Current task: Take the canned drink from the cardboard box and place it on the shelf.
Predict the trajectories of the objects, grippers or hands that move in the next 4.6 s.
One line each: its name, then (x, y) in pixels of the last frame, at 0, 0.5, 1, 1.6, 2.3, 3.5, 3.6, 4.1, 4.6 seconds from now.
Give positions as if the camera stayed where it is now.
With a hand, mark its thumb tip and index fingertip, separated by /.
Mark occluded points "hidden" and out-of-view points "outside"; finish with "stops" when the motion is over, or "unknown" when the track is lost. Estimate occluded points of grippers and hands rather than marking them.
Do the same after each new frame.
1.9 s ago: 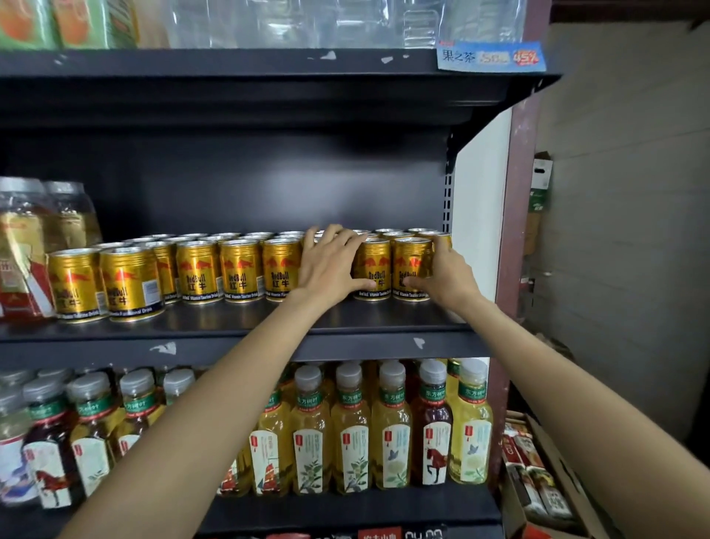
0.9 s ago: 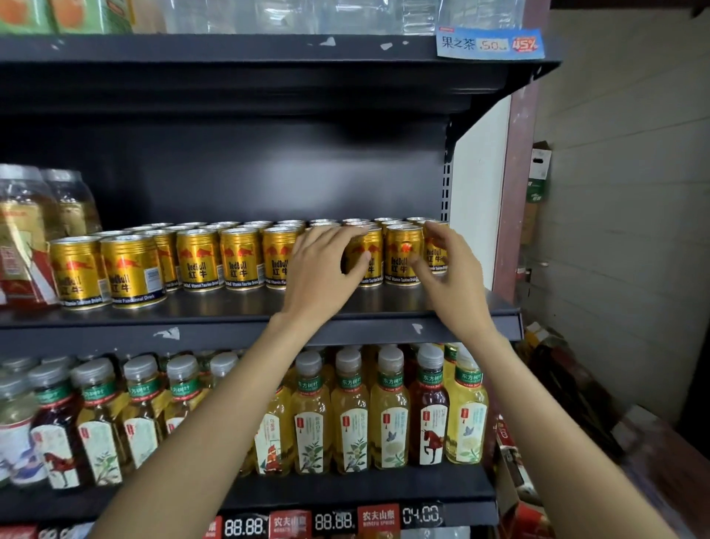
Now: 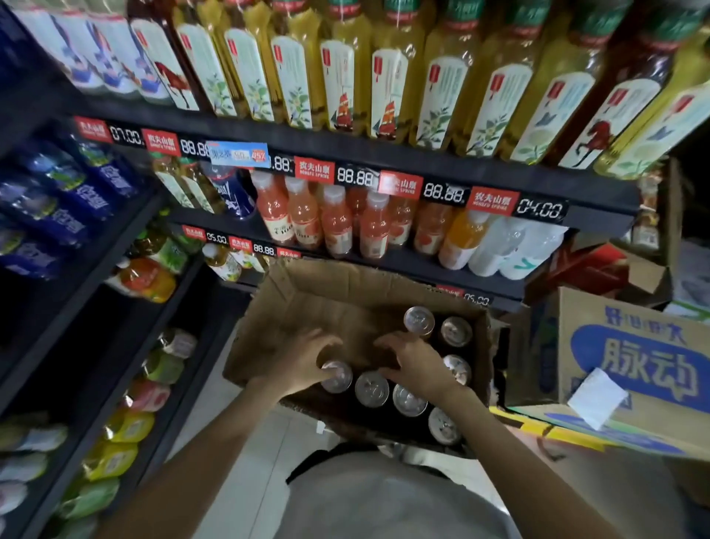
gold Red Bull can: (336, 377) (338, 377) (344, 319) (501, 96) hidden outside outside outside outside
gold Red Bull can: (372, 389) (369, 389) (417, 327) (614, 152) hidden outside outside outside outside
left hand: (340, 369)/(342, 343) (335, 399)/(346, 355) (358, 328)/(335, 292) (518, 41)/outside unknown
right hand: (378, 369)/(377, 341) (385, 426)/(377, 385) (413, 334)/(426, 299) (611, 118)/(625, 84) unknown

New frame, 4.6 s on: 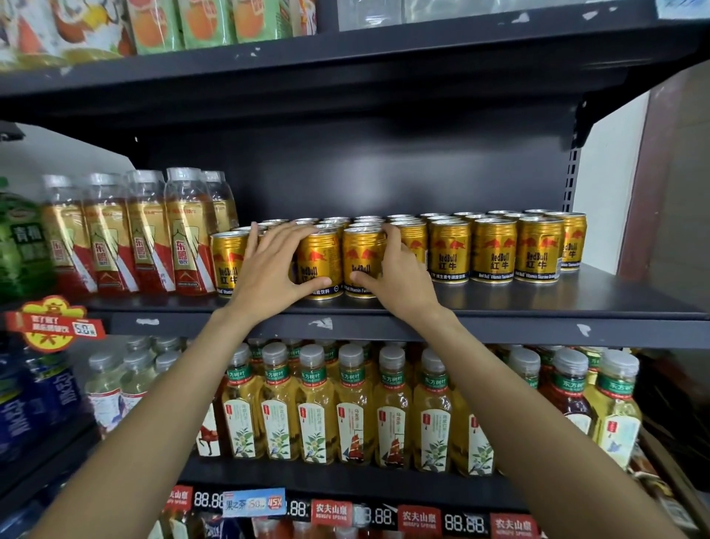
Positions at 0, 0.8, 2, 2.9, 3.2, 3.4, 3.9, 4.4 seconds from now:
gold Red Bull can: outside outside outside outside outside (460, 511) (463, 277) (451, 265)
gold Red Bull can: outside outside outside outside outside (541, 516) (532, 271) (505, 265)
left hand: (334, 277)/(314, 222) (334, 275)/(309, 215) outside outside outside/(439, 528) (496, 492)/(439, 457) (501, 237)/(460, 242) (487, 243)/(432, 227)
right hand: (351, 271)/(384, 223) (355, 279)/(388, 221) outside outside outside/(527, 521) (546, 502)/(526, 449) (540, 223)/(549, 216) (496, 231)/(528, 221)

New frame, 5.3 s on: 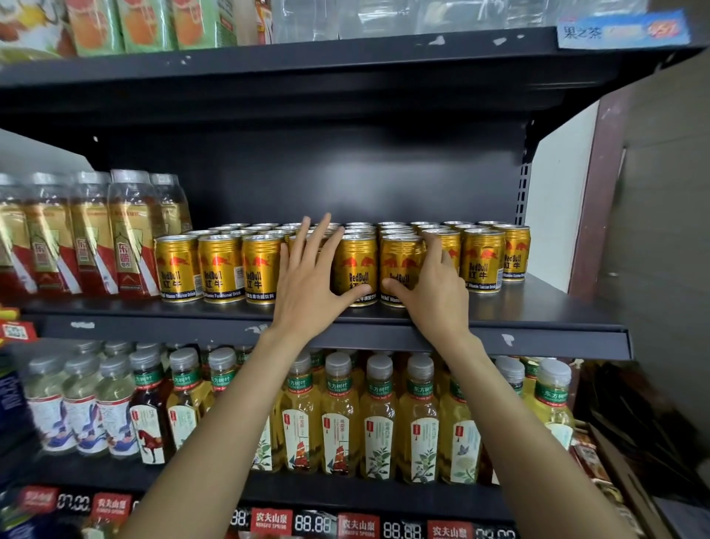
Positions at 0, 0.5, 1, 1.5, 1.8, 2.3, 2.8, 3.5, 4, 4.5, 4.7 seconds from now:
gold Red Bull can: outside outside outside outside outside outside outside outside (418, 356) (474, 273) (480, 276)
gold Red Bull can: outside outside outside outside outside outside outside outside (498, 394) (533, 276) (535, 279)
left hand: (371, 282)/(340, 224) (372, 284)/(339, 220) (347, 286)/(291, 237) (353, 288)/(318, 258) (370, 492)/(376, 479) outside outside outside (415, 323)/(405, 300) (484, 245)/(443, 228) (490, 248)/(447, 230)
right hand: (384, 275)/(427, 229) (386, 281)/(426, 224) (395, 282)/(428, 232) (423, 303)/(438, 266) (448, 520)/(441, 495) outside outside outside (494, 371)/(489, 343) (529, 254)/(545, 237) (533, 261)/(544, 240)

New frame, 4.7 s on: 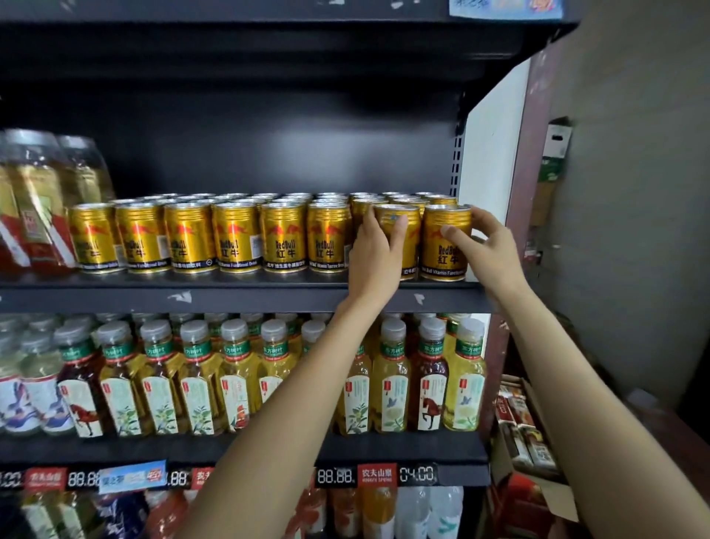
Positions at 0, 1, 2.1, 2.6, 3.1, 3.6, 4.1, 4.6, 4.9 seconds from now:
gold Red Bull can: (397, 241) (376, 236) stops
gold Red Bull can: (445, 242) (421, 236) (427, 231) stops
gold Red Bull can: outside outside outside outside outside outside (346, 505) (455, 272) (473, 247)
gold Red Bull can: outside outside outside outside outside outside (440, 510) (532, 258) (489, 224)
left hand: (403, 214)/(369, 198) (379, 249)/(375, 195) (331, 514)/(334, 493) outside outside outside (345, 455)/(352, 443) (457, 243)/(434, 222) (483, 219)/(449, 198)
right hand: (442, 226)/(457, 207) (407, 237)/(442, 204) (378, 524)/(373, 502) outside outside outside (446, 484)/(452, 444) (525, 241)/(530, 211) (482, 204)/(489, 192)

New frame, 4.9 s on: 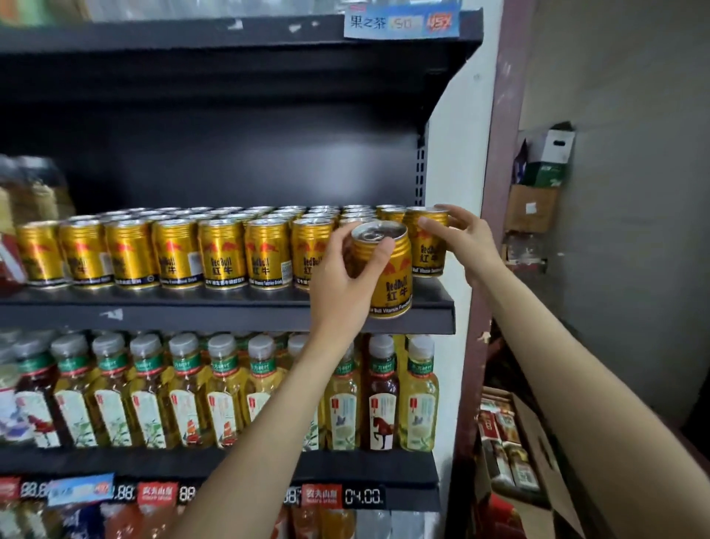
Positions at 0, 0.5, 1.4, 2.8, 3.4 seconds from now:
gold Red Bull can: (382, 269) (414, 262) (408, 254) stops
gold Red Bull can: (426, 241) (415, 217) hidden hidden hidden
left hand: (389, 240)/(367, 217) (429, 231)/(393, 214) (403, 282)/(390, 208) (404, 278)/(390, 212) (346, 270)/(333, 216)
right hand: (420, 220)/(434, 207) (444, 231)/(435, 216) (402, 257)/(417, 231) (380, 262)/(412, 224) (394, 263)/(421, 213)

